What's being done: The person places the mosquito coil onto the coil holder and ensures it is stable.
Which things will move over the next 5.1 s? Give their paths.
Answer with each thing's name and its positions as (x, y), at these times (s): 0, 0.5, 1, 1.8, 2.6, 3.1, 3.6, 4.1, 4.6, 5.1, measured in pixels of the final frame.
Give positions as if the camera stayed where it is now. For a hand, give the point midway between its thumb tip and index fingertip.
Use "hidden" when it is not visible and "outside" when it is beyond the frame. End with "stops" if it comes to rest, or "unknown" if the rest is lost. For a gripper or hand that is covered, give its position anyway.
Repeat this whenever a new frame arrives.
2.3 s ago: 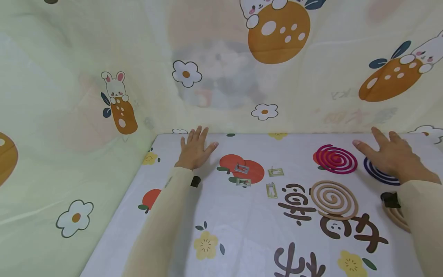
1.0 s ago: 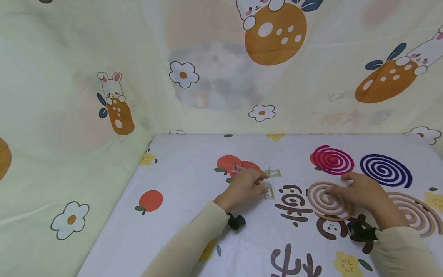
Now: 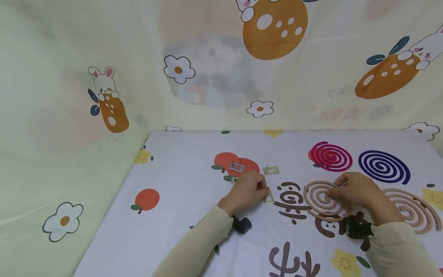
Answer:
beige mosquito coil: (327, 200) (320, 202) (313, 201) (307, 201) (301, 197) (299, 196) (295, 195) (293, 195) stops
small metal coil holder: (268, 196) (269, 197) (272, 201) (277, 202) (276, 202) (275, 201) hidden hidden hidden hidden
left hand: (272, 190) (273, 191) (275, 194) (277, 198) (278, 198) (272, 199) (276, 204) (277, 207) (278, 210) (280, 210)
right hand: (335, 189) (334, 189) (322, 187) (318, 187) (314, 184) (311, 182) (307, 182) (305, 182) stops

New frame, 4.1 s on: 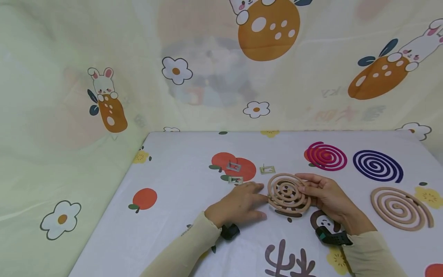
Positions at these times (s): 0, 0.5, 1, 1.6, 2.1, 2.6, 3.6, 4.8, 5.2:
beige mosquito coil: (289, 194) (287, 194) (286, 193) (285, 193) (285, 193) (284, 193) (283, 193) (279, 194) (279, 194)
right hand: (301, 180) (299, 180) (298, 179) (297, 179) (297, 180) (297, 180) (295, 180) (291, 181) (291, 182)

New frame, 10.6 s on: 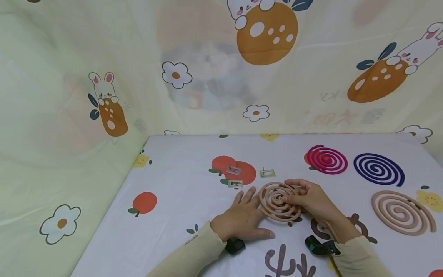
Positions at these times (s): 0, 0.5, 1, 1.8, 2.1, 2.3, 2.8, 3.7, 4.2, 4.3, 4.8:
beige mosquito coil: (280, 201) (280, 201) (281, 202) (282, 202) (282, 202) (282, 202) (282, 203) (285, 200) (287, 195) (287, 194) (289, 189)
right hand: (288, 187) (287, 188) (287, 188) (288, 185) (287, 186) (288, 189) (290, 200) (290, 199) (295, 195) (295, 194) (297, 189)

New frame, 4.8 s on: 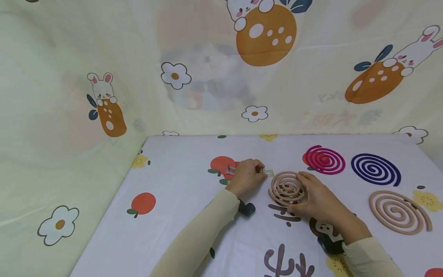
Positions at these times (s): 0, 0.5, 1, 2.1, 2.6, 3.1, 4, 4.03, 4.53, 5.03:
beige mosquito coil: (288, 189) (286, 184) (284, 176) (272, 159) stops
small metal coil holder: (267, 172) (265, 176) (262, 179) (272, 191) (277, 194) stops
left hand: (272, 170) (268, 173) (265, 176) (274, 187) (279, 190) stops
right hand: (296, 190) (295, 184) (291, 177) (279, 159) (278, 158) (277, 158) (298, 153) (301, 153) (324, 153) (324, 157)

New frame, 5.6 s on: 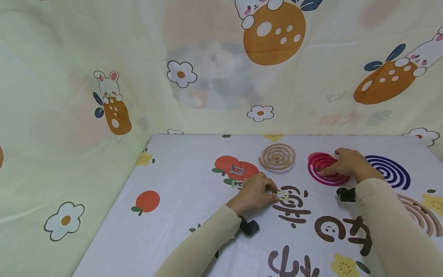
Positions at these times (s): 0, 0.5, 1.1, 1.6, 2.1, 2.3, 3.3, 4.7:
magenta mosquito coil: (329, 169) (325, 173) (321, 178) (315, 185) (306, 188) (302, 188) (293, 189) (288, 196)

